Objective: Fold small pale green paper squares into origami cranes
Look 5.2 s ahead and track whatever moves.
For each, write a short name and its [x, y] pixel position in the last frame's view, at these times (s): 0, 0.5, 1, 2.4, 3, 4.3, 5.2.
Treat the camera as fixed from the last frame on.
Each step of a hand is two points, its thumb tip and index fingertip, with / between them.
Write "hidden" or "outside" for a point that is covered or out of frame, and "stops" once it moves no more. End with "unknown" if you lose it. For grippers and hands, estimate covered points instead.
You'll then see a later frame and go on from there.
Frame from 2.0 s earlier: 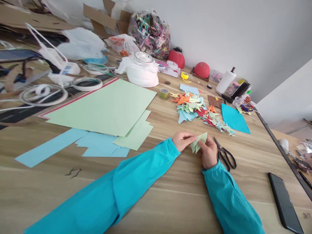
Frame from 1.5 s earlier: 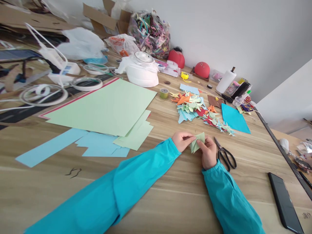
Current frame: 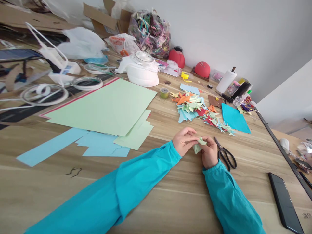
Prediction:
folded pale green origami paper: [199, 145] [199, 146] [196, 150] [195, 150] [197, 148] [200, 145] [196, 149]
right hand: [198, 142]/[200, 140] [197, 143]/[199, 142] [194, 144]/[196, 145] [193, 145]/[194, 145] [196, 143]/[197, 143] [198, 142]/[199, 142] [193, 144]/[197, 146]

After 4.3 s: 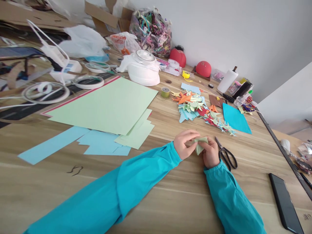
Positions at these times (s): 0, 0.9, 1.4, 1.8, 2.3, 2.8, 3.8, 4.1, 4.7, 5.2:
folded pale green origami paper: [200, 145] [197, 148] [197, 147] [198, 146] [198, 139] [196, 139] [195, 141] [195, 141] [193, 148] [191, 148]
left hand: [198, 142]/[202, 136] [199, 141]/[202, 142] [195, 137]/[199, 136] [198, 142]/[201, 140] [196, 136]/[196, 134] [196, 137]/[197, 135] [197, 138]/[197, 137] [197, 139]/[197, 137] [201, 142]/[197, 144] [199, 137]/[192, 144]
right hand: [199, 142]/[200, 141] [194, 144]/[197, 146] [195, 143]/[197, 144] [198, 142]/[199, 143] [204, 138]/[200, 139] [201, 139]/[197, 140] [198, 140]/[196, 142] [198, 140]/[197, 142] [195, 144]/[196, 148] [194, 143]/[195, 149]

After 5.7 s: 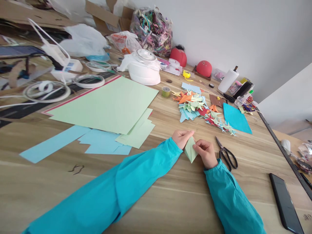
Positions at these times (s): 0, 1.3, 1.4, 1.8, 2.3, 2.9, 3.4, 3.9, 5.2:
folded pale green origami paper: [191, 149] [190, 148] [190, 147] [195, 139] [197, 140] [196, 142] [195, 141] [196, 142] [201, 146]
left hand: [196, 131]/[195, 142] [195, 129]/[194, 139] [195, 129]/[195, 139] [198, 138]/[197, 136] [196, 137]/[198, 137] [199, 139]/[198, 131] [197, 135]/[196, 132] [198, 139]/[195, 135] [200, 155]/[201, 138]
right hand: [193, 145]/[196, 150] [192, 145]/[195, 150] [193, 143]/[196, 149] [199, 139]/[197, 142] [202, 138]/[201, 137] [199, 139]/[199, 142] [193, 144]/[196, 142] [198, 139]/[198, 145] [199, 140]/[200, 146]

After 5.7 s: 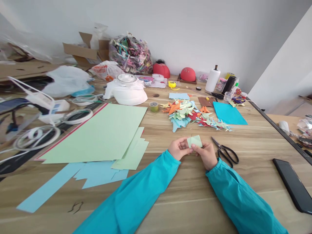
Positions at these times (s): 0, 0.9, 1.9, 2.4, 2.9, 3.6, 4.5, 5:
folded pale green origami paper: [195, 142] [196, 151] [197, 150] [195, 142] [196, 140] [189, 139] [191, 147] [192, 148]
left hand: [194, 150]/[192, 138] [197, 159]/[197, 144] [198, 158]/[198, 143] [195, 150]/[192, 139] [192, 147]/[191, 135] [188, 141]/[186, 140] [192, 144]/[191, 140] [191, 143]/[191, 140]
right hand: [192, 144]/[194, 151] [194, 143]/[196, 151] [192, 146]/[194, 149] [198, 140]/[196, 147] [201, 137]/[196, 144] [195, 142]/[194, 138] [193, 145]/[193, 141] [195, 144]/[194, 141]

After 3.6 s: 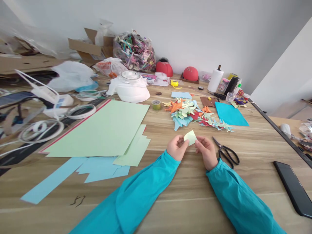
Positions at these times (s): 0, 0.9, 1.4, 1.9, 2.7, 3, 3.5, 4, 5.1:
folded pale green origami paper: [190, 138] [193, 146] [193, 147] [194, 146] [195, 145] [197, 145] [196, 145] [194, 145] [193, 153]
left hand: [190, 141]/[187, 139] [193, 143]/[192, 140] [193, 142]/[192, 139] [192, 143]/[194, 138] [194, 142]/[193, 137] [194, 144]/[195, 142] [192, 147]/[195, 141] [194, 143]/[194, 141] [196, 143]/[198, 141]
right hand: [196, 142]/[196, 138] [194, 144]/[194, 140] [197, 143]/[196, 140] [198, 142]/[197, 141] [198, 142]/[197, 140] [200, 141]/[199, 139] [200, 141]/[199, 139] [199, 140]/[195, 140] [192, 148]/[191, 147]

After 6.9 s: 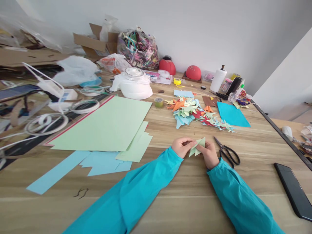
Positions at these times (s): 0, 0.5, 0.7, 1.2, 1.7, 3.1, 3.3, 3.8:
right hand: [195, 144]/[195, 146] [196, 142]/[196, 143] [196, 143]/[196, 144] [195, 143]/[197, 142] [197, 144]/[198, 142] [194, 150]/[195, 150] [194, 151]/[193, 150] [196, 145]/[197, 146]

